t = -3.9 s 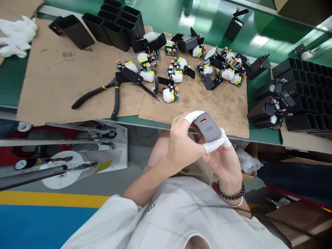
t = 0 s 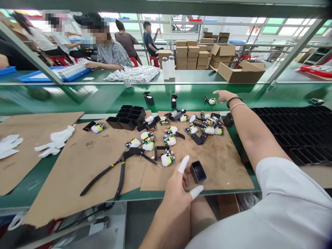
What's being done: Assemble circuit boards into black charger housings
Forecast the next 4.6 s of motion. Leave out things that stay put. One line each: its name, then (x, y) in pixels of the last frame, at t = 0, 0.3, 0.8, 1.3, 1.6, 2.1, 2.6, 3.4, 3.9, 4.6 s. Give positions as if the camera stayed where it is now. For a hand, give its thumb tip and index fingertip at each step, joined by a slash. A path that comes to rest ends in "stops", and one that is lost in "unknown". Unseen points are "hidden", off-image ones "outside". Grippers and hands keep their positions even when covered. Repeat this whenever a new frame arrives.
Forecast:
black charger housing: (197, 173) (194, 168) (196, 177) (201, 198) (212, 231) outside outside outside outside (207, 183)
circuit board with black plug cap: (211, 101) (197, 98) (220, 177) (236, 204) (232, 183) (220, 192) (223, 195) (204, 189) (206, 201) (208, 170)
left hand: (198, 185)/(187, 155) (196, 187)/(188, 156) (201, 183)/(192, 155) (204, 193)/(196, 167) (211, 213)/(203, 183) (215, 225)/(212, 197) (212, 226)/(214, 199) (219, 226)/(206, 189) outside/(214, 208) (206, 182)/(201, 164)

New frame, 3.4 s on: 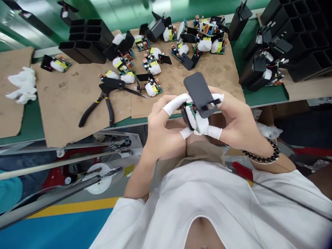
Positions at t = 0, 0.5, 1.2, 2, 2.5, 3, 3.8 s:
black charger housing: (188, 116) (186, 124) (188, 91) (179, 82) (186, 76) (189, 78) (155, 122)
circuit board with black plug cap: (197, 116) (197, 123) (191, 87) (189, 88) (192, 87) (193, 79) hidden
left hand: (201, 125)/(191, 97) (201, 147)/(200, 118) (197, 106)/(192, 89) (185, 105)/(180, 87) (193, 90)/(195, 86) (177, 99)/(173, 86) (206, 114)/(167, 80)
right hand: (196, 129)/(190, 104) (206, 120)/(206, 107) (197, 98)/(196, 96) (192, 102)/(189, 94) (193, 102)/(192, 93) (195, 99)/(197, 90) (187, 97)/(181, 109)

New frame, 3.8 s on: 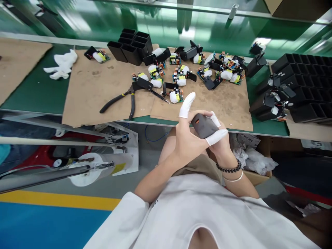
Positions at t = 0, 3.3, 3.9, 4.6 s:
black charger housing: (205, 127) (183, 5) stops
black charger housing: (116, 51) (145, 71) (198, 108) (202, 112)
circuit board with black plug cap: hidden (228, 103) (241, 123) (226, 114)
left hand: (229, 131)/(199, 96) (159, 80)/(150, 68) (205, 121)/(201, 96) (205, 127)/(199, 98)
right hand: (208, 113)/(198, 121) (229, 107)/(228, 102) (241, 132)/(239, 116) (219, 122)/(231, 106)

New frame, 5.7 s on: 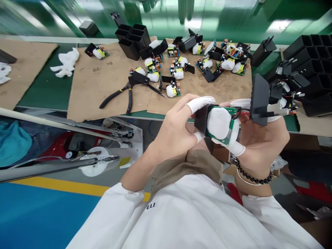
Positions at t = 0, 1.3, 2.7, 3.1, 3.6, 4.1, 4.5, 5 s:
black charger housing: (202, 120) (197, 125) (199, 124) (199, 125) (198, 125) (203, 125) (207, 125) (212, 107)
circuit board with black plug cap: (220, 124) (208, 127) (215, 128) (213, 129) (211, 129) (204, 122) (209, 122) (216, 102)
left hand: (201, 125)/(216, 104) (195, 132)/(207, 113) (206, 134)/(213, 111) (204, 134)/(214, 112) (199, 133)/(213, 112) (204, 138)/(206, 116) (208, 143)/(211, 118) (208, 117)/(209, 98)
right hand: (209, 135)/(236, 110) (203, 144)/(201, 113) (206, 145)/(211, 121) (205, 144)/(207, 122) (203, 146)/(210, 129) (207, 131)/(210, 101) (219, 115)/(223, 108) (217, 106)/(216, 109)

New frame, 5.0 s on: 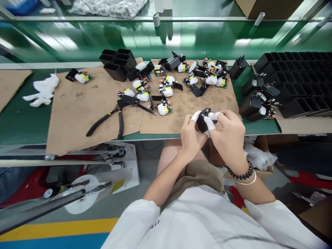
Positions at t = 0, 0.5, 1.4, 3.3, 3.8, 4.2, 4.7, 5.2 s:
black charger housing: (203, 122) (199, 115) (211, 123) (175, 22) stops
black charger housing: (115, 72) (115, 72) (115, 72) (115, 72) (114, 69) (146, 79) (190, 115) (191, 117)
circuit board with black plug cap: hidden hidden hidden hidden hidden hidden (220, 66) (214, 67)
left hand: (201, 130)/(200, 112) (170, 141)/(168, 129) (204, 122)/(201, 118) unknown
right hand: (208, 120)/(207, 123) (204, 125)/(206, 118) (199, 132)/(201, 112) (214, 45)/(225, 15) (249, 74)/(248, 68) unknown

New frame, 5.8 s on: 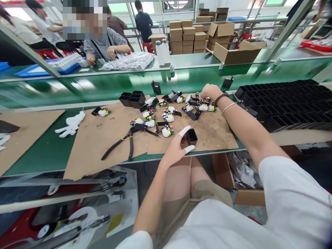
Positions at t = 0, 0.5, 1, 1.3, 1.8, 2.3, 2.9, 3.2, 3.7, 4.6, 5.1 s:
black charger housing: (191, 137) (192, 137) (189, 142) (192, 136) (196, 139) (201, 147) (201, 149) (201, 149) stops
circuit board with black plug cap: (204, 99) (215, 133) (219, 131) (216, 137) (208, 138) (215, 152) (212, 152) (211, 152) (211, 153) stops
left hand: (193, 146)/(189, 126) (194, 146)/(188, 127) (198, 146)/(187, 132) (197, 145)/(185, 133) (197, 148)/(197, 129) (205, 156)/(207, 136) (206, 156)/(210, 138) (206, 155)/(208, 138) (209, 157)/(206, 137) (207, 158)/(205, 137) (203, 157)/(204, 138)
right hand: (193, 97)/(201, 92) (216, 138)/(212, 127) (221, 135)/(216, 129) (218, 142)/(214, 135) (205, 150)/(212, 131) (212, 161)/(217, 143) (210, 160)/(213, 143) (211, 160)/(213, 142) (210, 161)/(213, 143) (209, 164)/(212, 143) (207, 164)/(210, 143)

